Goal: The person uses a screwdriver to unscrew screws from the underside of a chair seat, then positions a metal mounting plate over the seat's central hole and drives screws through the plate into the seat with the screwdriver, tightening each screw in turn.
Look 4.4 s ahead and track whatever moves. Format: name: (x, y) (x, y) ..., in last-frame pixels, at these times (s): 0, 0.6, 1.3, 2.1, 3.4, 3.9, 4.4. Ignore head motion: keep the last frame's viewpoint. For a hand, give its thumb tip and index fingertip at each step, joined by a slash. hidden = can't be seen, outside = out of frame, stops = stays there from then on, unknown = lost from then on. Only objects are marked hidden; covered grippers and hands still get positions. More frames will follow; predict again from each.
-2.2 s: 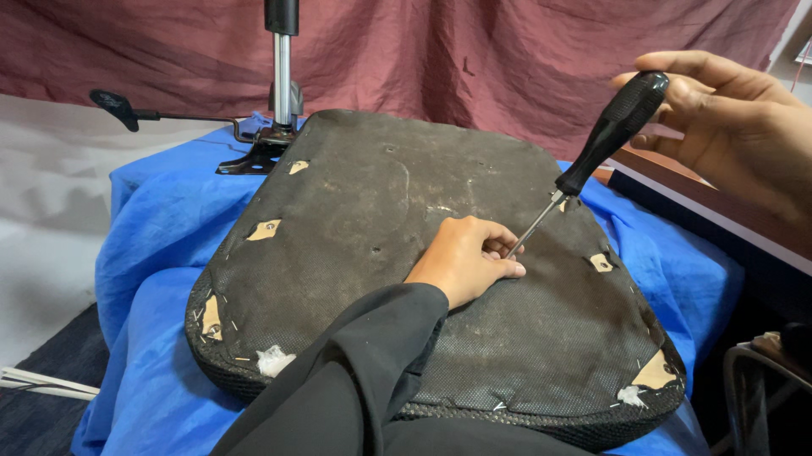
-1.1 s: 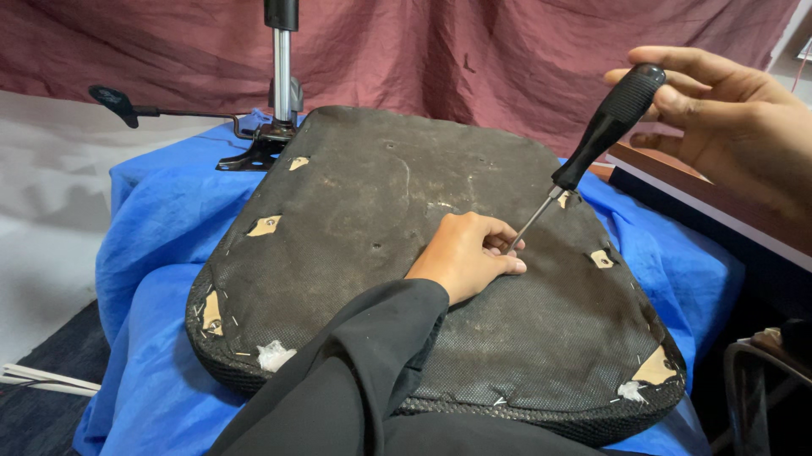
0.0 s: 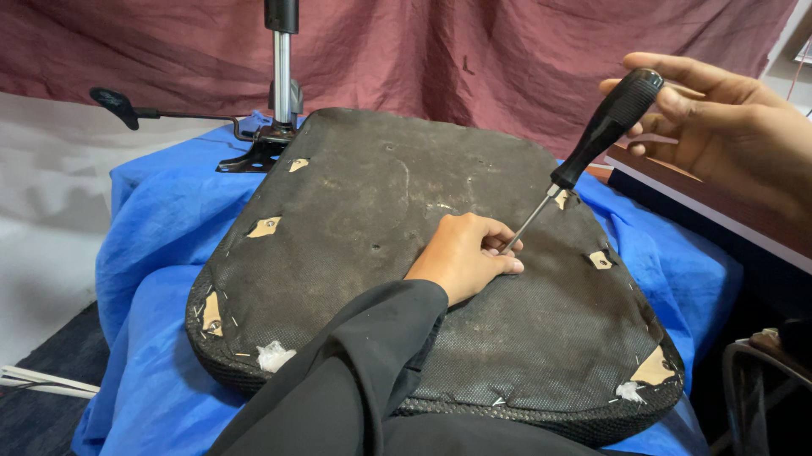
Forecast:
black-handled screwdriver: (586, 153) (591, 161) (601, 172) (615, 209) (628, 212) (632, 213) (596, 220)
left hand: (519, 270)/(515, 247) (518, 269)/(513, 247) (516, 267)/(511, 246) (490, 248)/(479, 224) (281, 206)/(301, 217) (273, 193)/(287, 200) (282, 218)/(244, 231)
right hand: (664, 98)/(633, 66) (668, 103)/(640, 81) (667, 128)/(641, 110) (636, 171)/(616, 188) (605, 224)/(595, 231) (599, 219)/(594, 225) (569, 225)/(580, 239)

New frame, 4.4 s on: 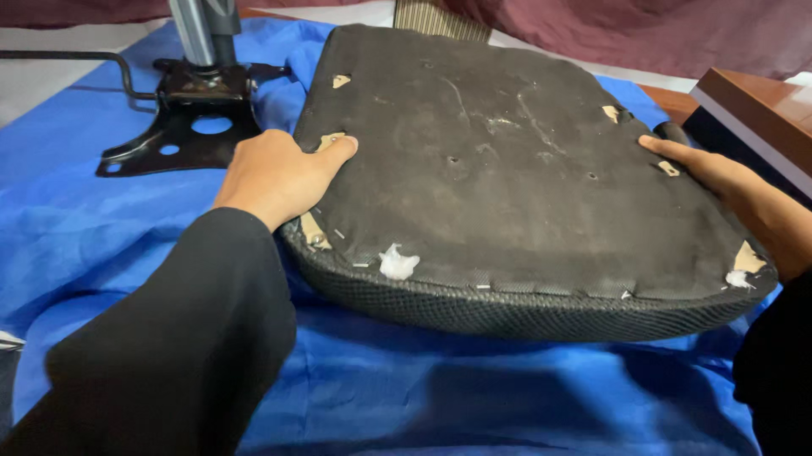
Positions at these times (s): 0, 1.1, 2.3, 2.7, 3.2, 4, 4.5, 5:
black-handled screwdriver: (672, 137) (667, 167) (659, 150) (661, 151) (646, 150) (554, 151) (620, 126) hidden
black padded chair seat: (505, 165) (518, 227) stops
metal mounting plate with gas cylinder and lever: (203, 86) (203, 86) (203, 86) (203, 86) (203, 86) (246, 121) (242, 122) (242, 111)
left hand: (348, 145)/(292, 166) (468, 166)/(437, 151) (473, 116)/(437, 89) (689, 270)/(664, 214) (439, 150)/(411, 106) outside/(244, 21) outside/(203, 1) outside
right hand: (644, 144)/(645, 160) (652, 175)/(676, 161) (657, 165)/(670, 142) (654, 167)/(669, 141) (638, 164)/(651, 139) (533, 162)/(553, 147) (606, 144)/(613, 107) (678, 184)/(679, 184)

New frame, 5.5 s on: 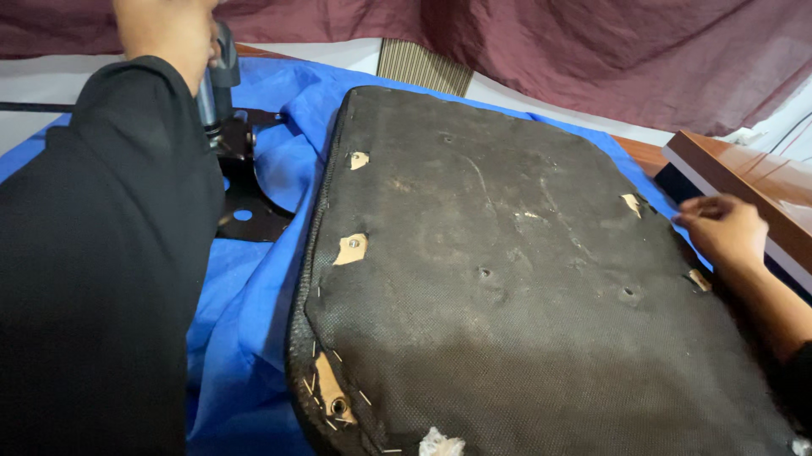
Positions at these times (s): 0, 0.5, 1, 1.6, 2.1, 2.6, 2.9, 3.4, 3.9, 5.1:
metal mounting plate with gas cylinder and lever: (228, 142) (222, 141) (211, 136) (197, 133) (221, 77) (491, 111) (570, 168) (559, 190) (542, 185) (528, 176)
left hand: outside/(204, 3) outside/(216, 24) (220, 6)/(217, 33) outside/(186, 3) outside unknown
right hand: (680, 217)/(686, 212) (317, 173)/(310, 167) (256, 197)/(278, 202) (244, 192)/(266, 198) (269, 133)/(287, 142) (519, 155)/(527, 164) (584, 208)/(590, 220) (562, 219)/(581, 234) (556, 217)/(568, 229) (560, 216)/(575, 229)

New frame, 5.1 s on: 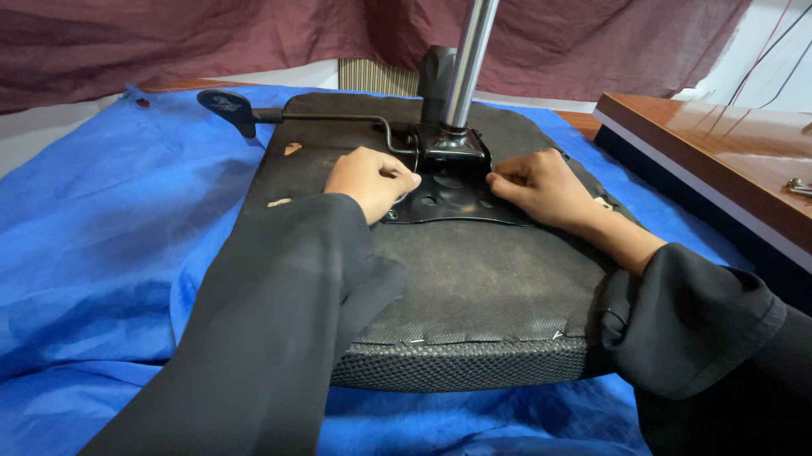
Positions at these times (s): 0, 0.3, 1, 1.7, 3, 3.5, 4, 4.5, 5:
left hand: (415, 179)/(409, 178) (404, 185)/(402, 179) (401, 186)/(402, 182) (404, 185)/(404, 183) (406, 192)/(396, 194) (405, 180)/(398, 181) (399, 186)/(393, 187) (393, 193)/(388, 202) (402, 175)/(389, 176)
right hand: (491, 180)/(508, 191) (492, 178)/(508, 196) (510, 191)/(502, 190) (512, 189)/(503, 186) (539, 211)/(530, 210) (544, 207)/(533, 204) (552, 214)/(532, 204) (541, 221)/(525, 214) (544, 221)/(535, 216)

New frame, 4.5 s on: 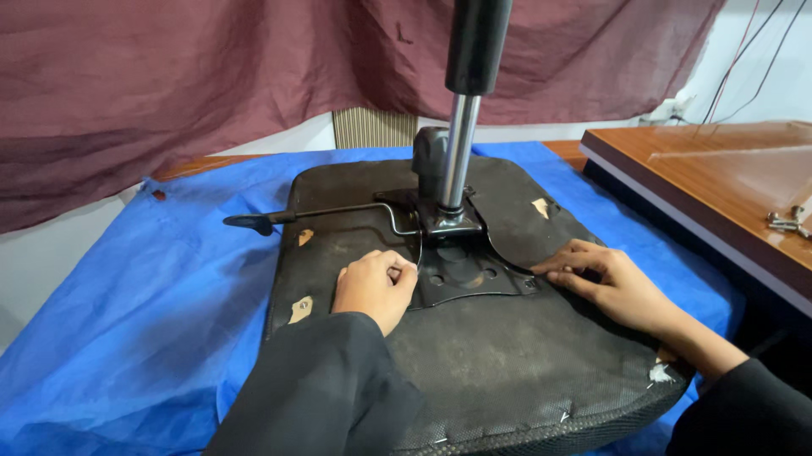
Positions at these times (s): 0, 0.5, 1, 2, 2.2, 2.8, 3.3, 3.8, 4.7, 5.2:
small silver screw: hidden hidden hidden hidden hidden hidden hidden (551, 247) (531, 269) (533, 268)
left hand: (412, 267)/(407, 273) (419, 253)/(406, 252) (470, 255)/(463, 257) (516, 294)/(545, 348) (510, 290)/(534, 343) (526, 232)/(517, 234) (487, 227)/(484, 232) (505, 236)/(511, 228) (528, 278)/(528, 244) (533, 275)/(532, 263)
right hand: (551, 279)/(535, 270) (554, 278)/(544, 270) (557, 280)/(542, 271) (587, 271)/(582, 273) (601, 264)/(594, 265) (678, 232)/(680, 232) (680, 229)/(682, 226) (572, 244)/(561, 230) (543, 270)/(533, 261) (605, 219)/(602, 209)

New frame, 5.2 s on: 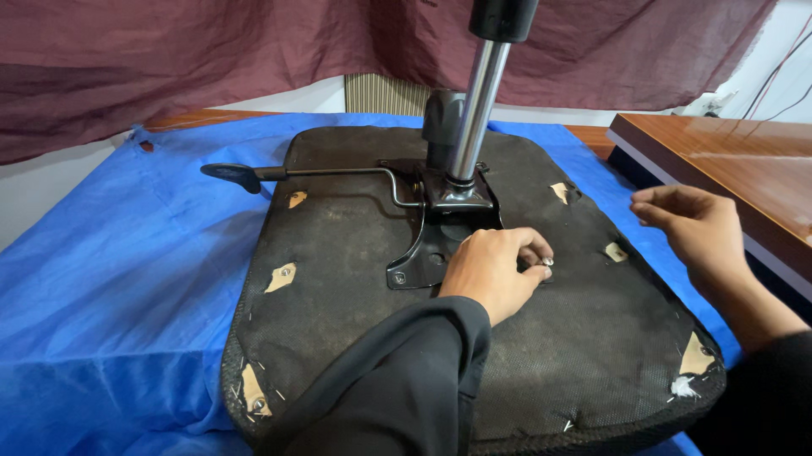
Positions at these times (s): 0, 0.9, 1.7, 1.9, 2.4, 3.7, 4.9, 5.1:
black-handled screwdriver: hidden (690, 130) (661, 130) (653, 139) (642, 142) (627, 142) (618, 147) (603, 145)
right hand: (633, 216)/(632, 204) (773, 82)/(734, 90) (642, 149)/(638, 141) (626, 159)/(631, 143) (613, 168)/(622, 142) (622, 164)/(594, 134) (606, 177)/(584, 161) (605, 176)/(576, 157)

